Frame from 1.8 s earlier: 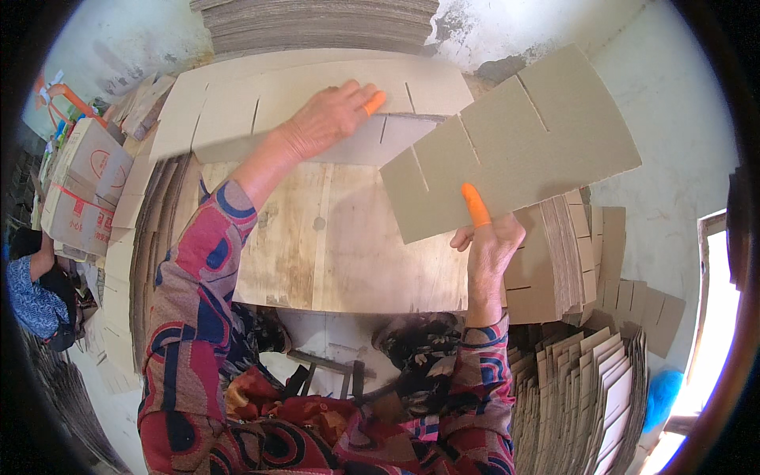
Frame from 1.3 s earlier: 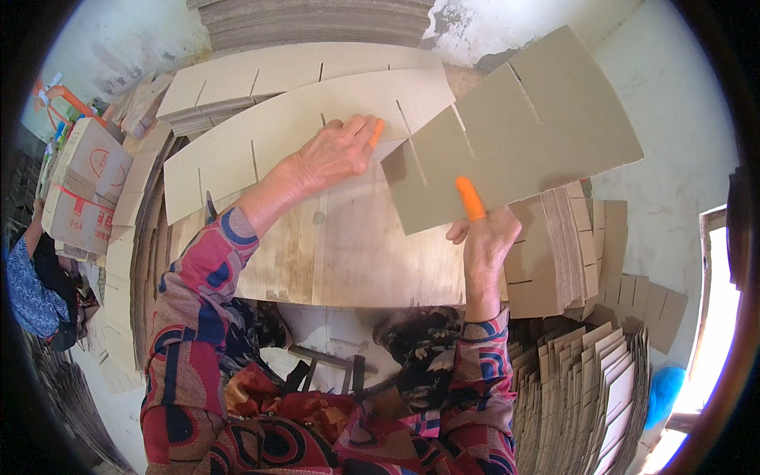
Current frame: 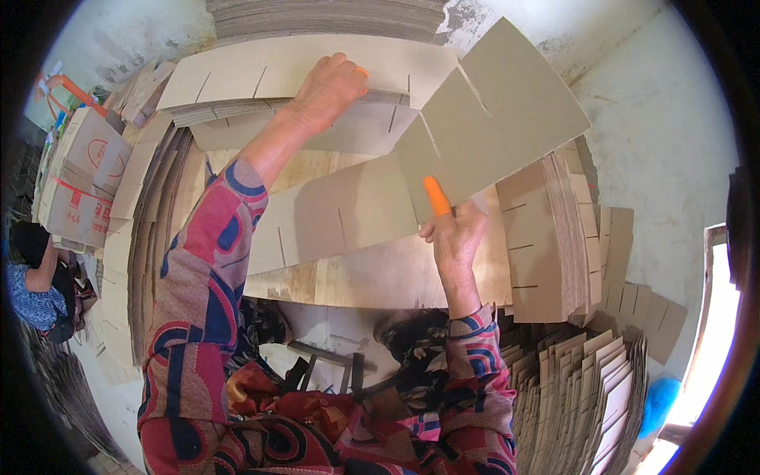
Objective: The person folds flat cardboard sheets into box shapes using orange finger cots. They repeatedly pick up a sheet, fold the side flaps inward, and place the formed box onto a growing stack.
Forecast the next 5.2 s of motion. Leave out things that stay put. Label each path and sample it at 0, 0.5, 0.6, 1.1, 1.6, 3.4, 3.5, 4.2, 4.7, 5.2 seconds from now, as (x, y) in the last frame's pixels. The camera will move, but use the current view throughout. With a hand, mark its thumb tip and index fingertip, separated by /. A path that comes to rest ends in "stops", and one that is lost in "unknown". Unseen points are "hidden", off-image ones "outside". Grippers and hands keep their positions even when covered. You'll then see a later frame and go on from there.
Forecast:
short slotted cardboard divider: (487, 128) (492, 133) (494, 134) (491, 130) (493, 131) (464, 137) (459, 138) (397, 202) (413, 210) (413, 210)
long slotted cardboard strip: (344, 214) (346, 216) (345, 216) (353, 223) hidden (327, 287) (322, 293) (348, 270) (362, 275) (350, 271)
long slotted cardboard strip: (297, 69) (299, 105) (304, 113) (310, 132) (331, 202) (343, 231) (340, 233) (353, 222) (326, 212) (326, 212)
long slotted cardboard strip: hidden (307, 58) (307, 58) (307, 58) (307, 58) (307, 130) (304, 132) (296, 187) (314, 187) (309, 175)
short slotted cardboard divider: hidden hidden hidden hidden hidden hidden hidden (540, 244) (533, 236) (539, 229)
left hand: (353, 90)/(359, 80) (363, 127)/(390, 96) (368, 139)/(395, 109) (376, 159)/(398, 132) (414, 237)/(418, 201) (363, 156)/(386, 120) (360, 158)/(382, 122) (360, 204)/(371, 153) (352, 243)/(344, 191) (320, 266)/(322, 255)
right hand: (438, 215)/(434, 204) (439, 216)/(436, 196) (440, 212)/(437, 192) (467, 192)/(471, 173) (465, 195)/(472, 199) (448, 199)/(461, 198) (449, 202)/(463, 201) (413, 192)/(411, 188) (550, 270)/(567, 258) (567, 257)/(575, 258)

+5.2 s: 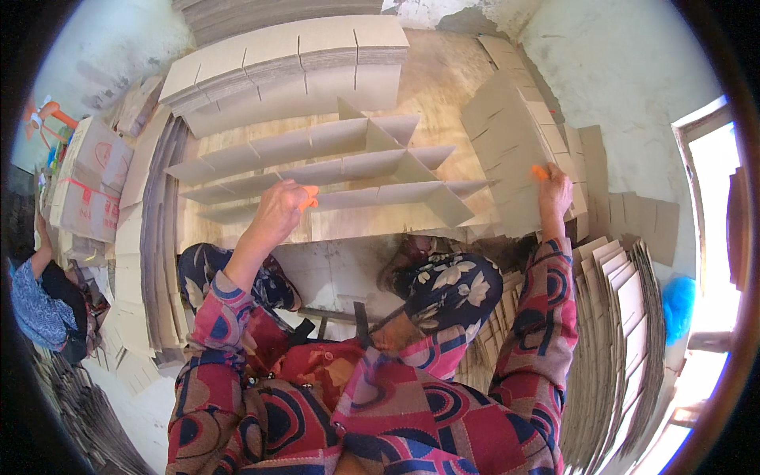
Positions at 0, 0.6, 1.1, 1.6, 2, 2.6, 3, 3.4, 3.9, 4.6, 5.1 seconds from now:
long slotted cardboard strip: (338, 199) (336, 210) (337, 211) (337, 210) (337, 208) (338, 203) (337, 207) (339, 208) (354, 207) (332, 208) (304, 219)
short slotted cardboard divider: (505, 148) (380, 135) (365, 136) (358, 137) (350, 147) (339, 154) (342, 162) (348, 173) (345, 165) stops
short slotted cardboard divider: hidden (495, 158) (495, 158) (495, 158) (495, 158) (495, 158) (495, 158) (495, 158) (502, 158) (511, 110) (275, 148)
left hand: (312, 203)/(313, 193) (329, 213)/(329, 199) (331, 212)/(332, 201) (332, 210)/(332, 201) (333, 210)/(333, 200) (329, 205)/(331, 199) (328, 206)/(329, 197) (331, 213)/(329, 196) (312, 223)/(305, 195) (292, 222)/(280, 201) (289, 220)/(286, 212)
right hand: (539, 171)/(548, 172) (438, 170)/(438, 126) (414, 162)/(413, 120) (406, 163)/(401, 120) (398, 170)/(388, 135) (381, 170)/(368, 140) (386, 175)/(375, 157) (397, 166)/(390, 159) (534, 194)/(544, 181) (538, 148)/(543, 137) (351, 183)/(351, 143)

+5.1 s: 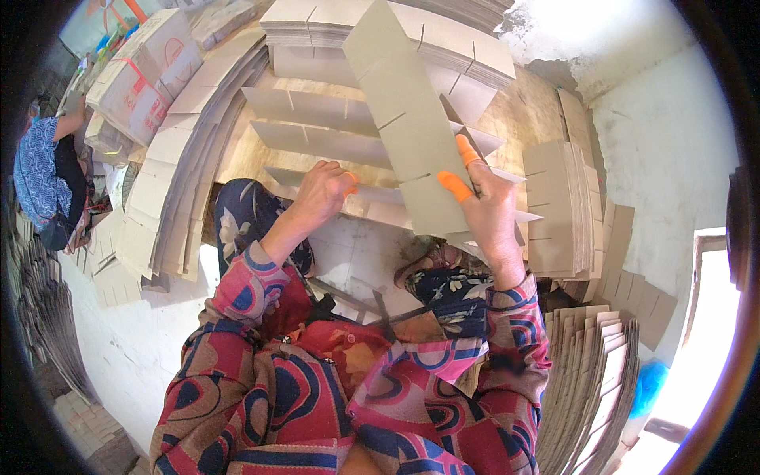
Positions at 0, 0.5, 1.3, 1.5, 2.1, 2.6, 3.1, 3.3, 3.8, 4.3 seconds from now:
long slotted cardboard strip: (373, 194) (371, 190) (373, 188) (383, 188) (412, 190) (388, 186) (335, 183) (328, 179) stops
short slotted cardboard divider: (406, 119) (392, 122) (372, 154) (399, 214) stops
short slotted cardboard divider: (549, 207) (549, 207) (549, 207) (549, 207) (548, 205) (593, 131) (310, 104) (297, 108) (290, 112) (293, 128)
left hand: (354, 189)/(356, 180) (356, 186)/(357, 179) (357, 183)/(360, 176) (362, 186)/(364, 173) (343, 190)/(344, 157) (326, 180)/(320, 153) (311, 176)/(308, 164) (313, 175)/(311, 166) stops
right hand: (447, 179)/(460, 144) (429, 174)/(439, 141) (397, 187)/(391, 175) (427, 175)/(426, 166) (568, 237)/(575, 233) (582, 190)/(603, 182) (375, 153)/(386, 102) (368, 149)/(371, 99) (361, 140)/(359, 98) (347, 151)/(339, 121)

